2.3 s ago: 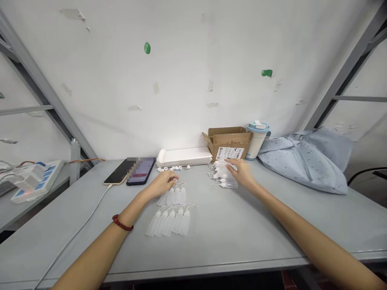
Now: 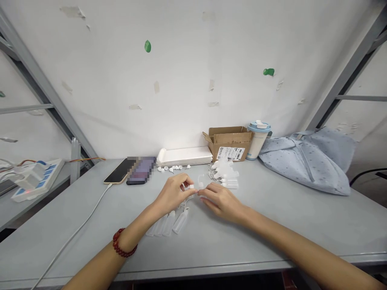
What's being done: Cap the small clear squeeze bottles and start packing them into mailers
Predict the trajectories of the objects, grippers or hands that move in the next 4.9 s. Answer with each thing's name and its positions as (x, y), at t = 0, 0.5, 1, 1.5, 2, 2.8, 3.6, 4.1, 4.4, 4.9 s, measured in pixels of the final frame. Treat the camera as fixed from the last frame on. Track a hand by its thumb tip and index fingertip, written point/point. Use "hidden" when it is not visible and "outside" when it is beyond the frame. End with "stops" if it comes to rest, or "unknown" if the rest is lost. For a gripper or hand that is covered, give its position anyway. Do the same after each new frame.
small white bottle cap: (191, 187) (194, 186) (197, 186) (200, 191) (199, 191) (199, 193) (196, 189) stops
left hand: (197, 189)/(193, 188) (198, 191)/(198, 187) (198, 187)/(201, 192) (201, 192)/(204, 195) (201, 192)/(204, 195) (203, 195)/(203, 198) (202, 191)/(198, 196) (199, 180)/(200, 198) (201, 186)/(197, 201) (202, 194)/(201, 194)
right hand: (203, 198)/(198, 196) (205, 203)/(202, 205) (210, 196)/(206, 199) (208, 193)/(207, 197) (207, 189)/(209, 192) (205, 188)/(208, 192) (209, 191)/(204, 186) (211, 186)/(204, 182) (211, 188)/(205, 183) (209, 187)/(205, 188)

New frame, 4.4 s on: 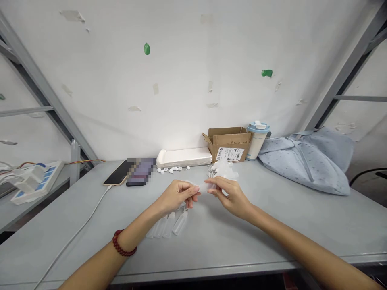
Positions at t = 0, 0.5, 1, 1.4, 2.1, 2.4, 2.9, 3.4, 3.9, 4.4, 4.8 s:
small clear squeeze bottle: (204, 188) (204, 189) (204, 187) (205, 189) (203, 188) (203, 188) (202, 191) (202, 191) (209, 177) (221, 163) (221, 164)
small white bottle cap: (197, 188) (196, 190) (197, 188) (197, 188) (197, 188) (196, 189) (198, 184) (200, 180) (201, 176) (215, 163) (215, 164)
left hand: (200, 187)/(197, 202) (201, 195)/(200, 195) (199, 184)/(199, 202) (200, 191)/(195, 203) (199, 186)/(198, 195) (199, 183)/(197, 199) (198, 186)/(191, 201) (198, 187)/(191, 200) (184, 176)/(183, 184) (160, 171)/(165, 170) (164, 174)/(169, 174)
right hand: (210, 189)/(204, 184) (209, 188)/(204, 189) (210, 187)/(205, 183) (207, 188)/(206, 193) (208, 186)/(210, 196) (207, 188)/(203, 186) (207, 192)/(203, 191) (205, 190)/(202, 197) (211, 179)/(208, 175) (225, 164)/(220, 159) (228, 164)/(222, 161)

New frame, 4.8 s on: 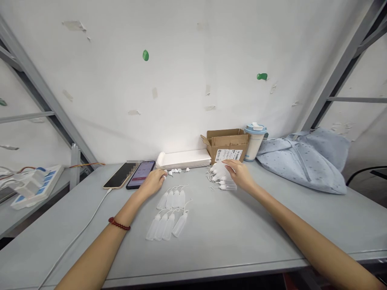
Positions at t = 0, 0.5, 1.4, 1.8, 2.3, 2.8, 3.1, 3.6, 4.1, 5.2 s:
small clear squeeze bottle: (180, 225) (180, 225) (180, 225) (180, 225) (187, 215) (195, 199) (197, 200) (197, 200) (198, 203) (198, 204)
small white bottle cap: (165, 176) (167, 178) hidden hidden hidden hidden hidden (184, 199) (193, 193) (197, 197)
left hand: (164, 176)/(169, 176) (166, 179)/(171, 179) (186, 194)/(187, 193) (182, 205)/(183, 212) (185, 220)/(176, 220) (196, 202)/(192, 207) (199, 201)/(197, 206) (193, 198)/(196, 206) (196, 188)/(203, 197) (200, 196)/(205, 202)
right hand: (227, 166)/(221, 163) (213, 181)/(207, 178) (192, 220)/(182, 210) (193, 219)/(183, 213) (195, 216)/(186, 213) (201, 195)/(196, 198) (200, 195)/(198, 194) (199, 201)/(195, 201) (199, 204)/(196, 200) (195, 211)/(197, 201)

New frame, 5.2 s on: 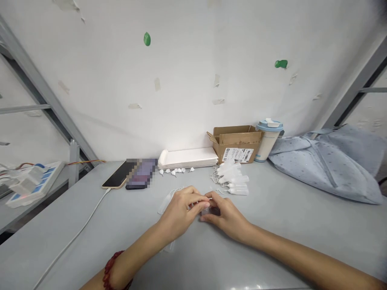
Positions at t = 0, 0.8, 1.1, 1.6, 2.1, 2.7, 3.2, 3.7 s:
small clear squeeze bottle: (206, 210) (213, 200) (213, 202) stops
left hand: (207, 201)/(213, 209) (209, 199)/(205, 198) (209, 196)/(206, 209) (212, 207)/(209, 211) (210, 196)/(208, 214) (208, 206)/(204, 217) (212, 207)/(210, 210) (209, 198)/(205, 217)
right hand: (202, 218)/(204, 206) (213, 202)/(209, 197) (213, 203)/(208, 199) (213, 204)/(207, 200) (215, 203)/(207, 198) (214, 204)/(207, 199) (214, 205)/(207, 200) (212, 207)/(206, 203)

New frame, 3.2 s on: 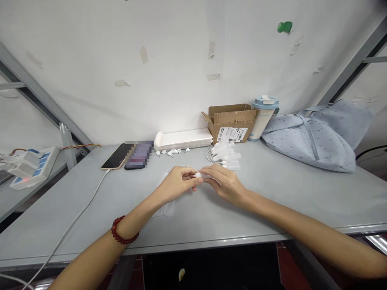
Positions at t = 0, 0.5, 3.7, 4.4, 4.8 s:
small clear squeeze bottle: (205, 176) (205, 178) (204, 167) (203, 168) (202, 171)
small white bottle cap: (198, 175) (199, 176) (194, 169) (199, 167) (198, 170)
left hand: (204, 180)/(203, 182) (202, 172)/(198, 188) (198, 171)/(198, 174) (198, 166)/(196, 178) (198, 166)/(198, 179)
right hand: (206, 178)/(200, 174) (205, 180)/(199, 176) (158, 287)/(161, 272) (204, 169)/(199, 165) (203, 174)/(198, 167)

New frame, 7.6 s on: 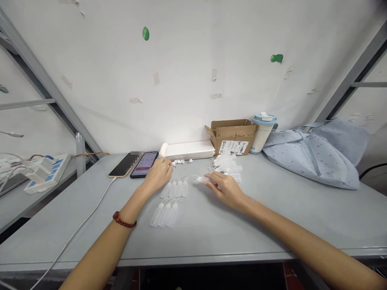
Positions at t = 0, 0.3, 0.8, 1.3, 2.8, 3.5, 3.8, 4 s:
small clear squeeze bottle: (204, 180) (211, 173) (216, 170) (215, 173) (218, 175) stops
small clear squeeze bottle: (185, 188) (185, 188) (185, 188) (185, 188) (191, 185) (192, 185) (193, 185) (200, 181)
small white bottle cap: (199, 179) (205, 173) (210, 171) stops
small white bottle cap: hidden hidden (168, 164) (171, 167) (182, 169) stops
left hand: (171, 165)/(173, 168) (165, 168)/(166, 164) (166, 169)/(169, 167) (168, 171)/(173, 168) (186, 172)/(185, 168) (186, 171)/(186, 169) (186, 171)/(186, 169) (187, 168)/(187, 169)
right hand: (206, 182)/(203, 178) (212, 174)/(209, 171) (216, 172)/(213, 169) (214, 175)/(210, 172) (193, 199)/(190, 193) (196, 195)/(191, 191) (197, 193)/(192, 190) (202, 186)/(196, 183)

